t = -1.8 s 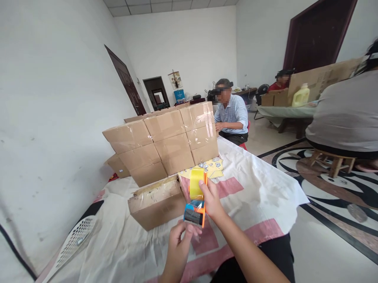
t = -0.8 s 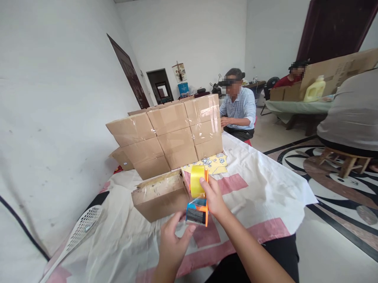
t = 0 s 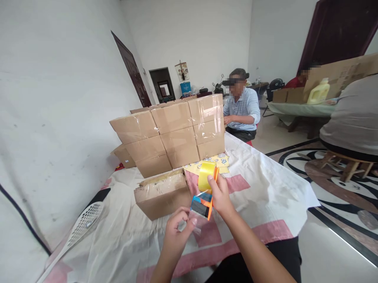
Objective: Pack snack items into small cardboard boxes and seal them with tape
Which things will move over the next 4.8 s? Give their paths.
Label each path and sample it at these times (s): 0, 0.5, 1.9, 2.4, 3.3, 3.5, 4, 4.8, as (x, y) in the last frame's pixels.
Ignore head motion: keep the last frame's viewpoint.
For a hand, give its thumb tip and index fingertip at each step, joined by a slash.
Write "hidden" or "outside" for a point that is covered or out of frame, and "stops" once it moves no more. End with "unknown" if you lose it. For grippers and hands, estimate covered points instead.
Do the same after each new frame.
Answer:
orange and blue tape dispenser with yellow roll: (206, 189) (207, 189) (204, 199) (213, 196) (208, 211) (214, 184) (212, 190) (200, 194)
strip of clear tape: (197, 222) (199, 221) (189, 242) (192, 238) (169, 226) (159, 232) (121, 241) (148, 218)
left hand: (195, 217)/(188, 228) (199, 218)/(194, 225) (189, 245)/(174, 259) (190, 249)/(177, 263) (169, 232)/(160, 251) (155, 228)/(154, 240) (115, 239)/(119, 235) (125, 230)/(125, 219)
right hand: (209, 175)/(208, 182) (211, 174)/(210, 181) (214, 186)/(208, 188) (218, 197)/(211, 196) (218, 179)/(200, 186) (222, 171)/(214, 174) (211, 179)/(211, 179) (152, 219)/(151, 224)

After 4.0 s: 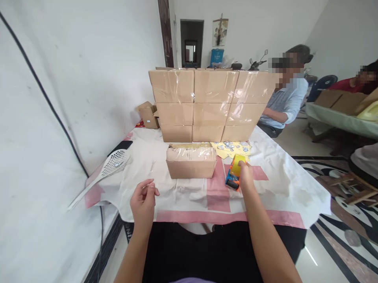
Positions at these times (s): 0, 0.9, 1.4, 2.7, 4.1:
strip of clear tape: (157, 187) (188, 177) (174, 145) (173, 147) (172, 152)
left hand: (153, 184)/(153, 182) (158, 180)/(155, 171) (170, 152)/(166, 142) (166, 153)/(172, 149) (170, 159)/(174, 157)
right hand: (238, 163)/(236, 163) (193, 179)/(191, 183) (178, 143)/(181, 148) (180, 143)/(177, 147) (180, 146)/(179, 150)

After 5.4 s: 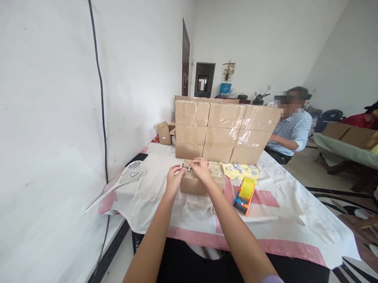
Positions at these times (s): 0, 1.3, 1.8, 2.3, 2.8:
right hand: (190, 163)/(189, 166) (189, 164)/(191, 161) (191, 164)/(194, 158) stops

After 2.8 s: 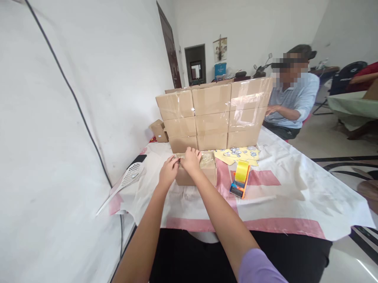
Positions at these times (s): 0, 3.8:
left hand: (177, 162)/(181, 158) (145, 161)/(140, 160)

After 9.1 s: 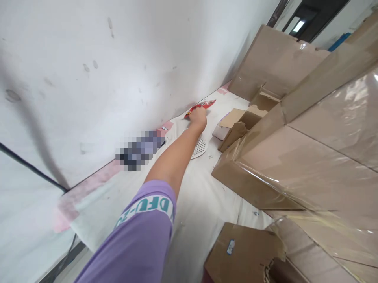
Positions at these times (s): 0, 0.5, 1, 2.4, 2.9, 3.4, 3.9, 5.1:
small cardboard box with white label: (251, 258) (251, 258) (251, 258) outside outside outside outside outside
red snack packet: (200, 109) hidden outside outside outside outside outside hidden

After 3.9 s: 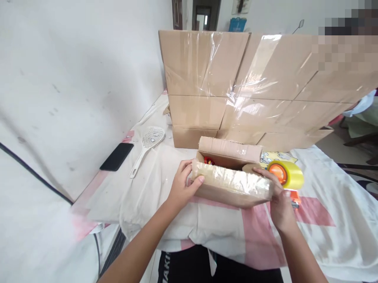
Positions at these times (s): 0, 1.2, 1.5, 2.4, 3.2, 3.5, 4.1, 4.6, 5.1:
orange and blue tape dispenser with yellow roll: (285, 181) (287, 189) (301, 208) outside outside outside outside (310, 209) (354, 238)
small cardboard box with white label: (232, 177) (225, 186) (226, 189) stops
strip of clear tape: hidden hidden hidden hidden outside outside outside (217, 267) outside
left hand: (201, 177)/(201, 170) (242, 207)/(234, 173) (251, 217)/(246, 194) outside outside outside (213, 275)/(208, 267) (216, 266)/(206, 247) outside/(236, 273)

